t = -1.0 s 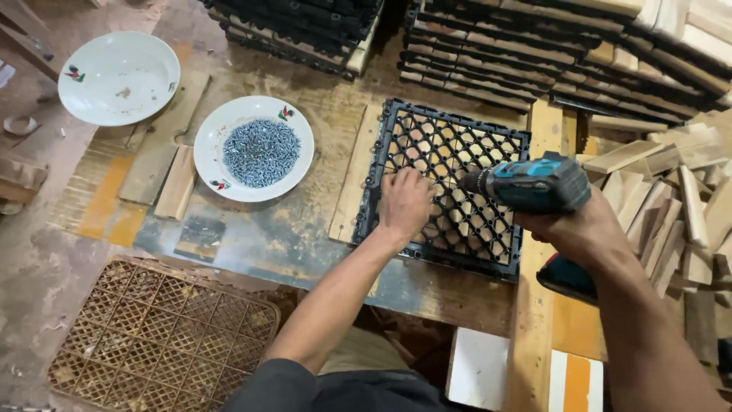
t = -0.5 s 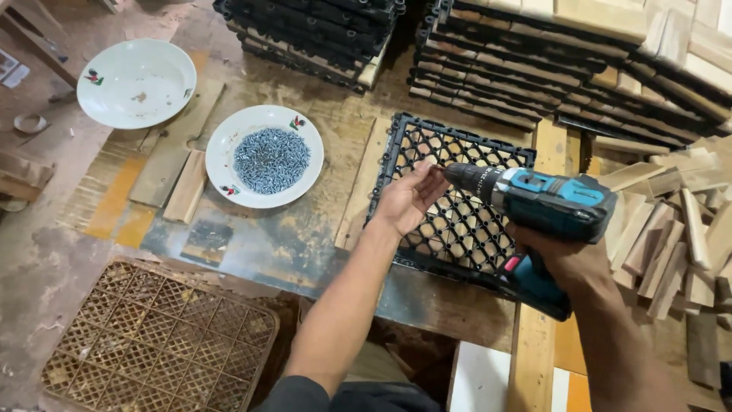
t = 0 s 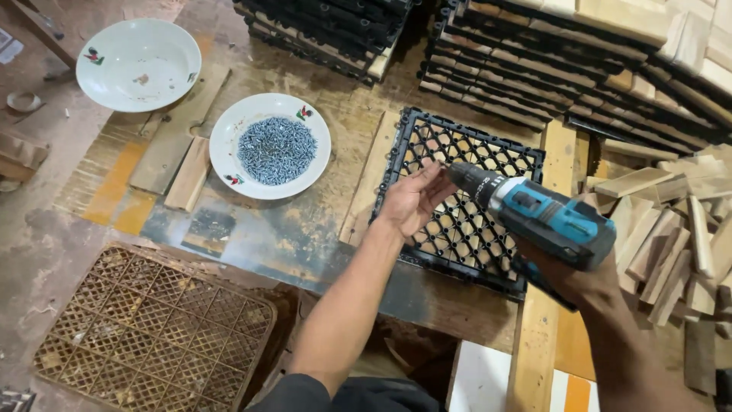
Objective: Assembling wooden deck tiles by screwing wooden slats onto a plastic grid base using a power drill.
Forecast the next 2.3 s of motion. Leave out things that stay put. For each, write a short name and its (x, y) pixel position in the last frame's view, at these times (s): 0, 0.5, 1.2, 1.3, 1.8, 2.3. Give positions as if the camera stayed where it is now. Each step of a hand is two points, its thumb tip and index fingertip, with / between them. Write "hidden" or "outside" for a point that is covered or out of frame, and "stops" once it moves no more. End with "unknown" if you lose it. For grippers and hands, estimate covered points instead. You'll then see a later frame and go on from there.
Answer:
teal and black cordless drill: (542, 220) (550, 213) (540, 232) (544, 222) (527, 237) (533, 245)
left hand: (435, 162)/(443, 169) (427, 160)/(438, 166) (425, 186)/(433, 180) (409, 172)/(415, 175) (275, 159)/(271, 155) (265, 144)/(264, 150)
right hand: (516, 238)/(538, 193) (508, 234)/(523, 197) (529, 254)/(537, 226) (522, 246)/(529, 221) (506, 258)/(517, 225) (512, 268)/(519, 238)

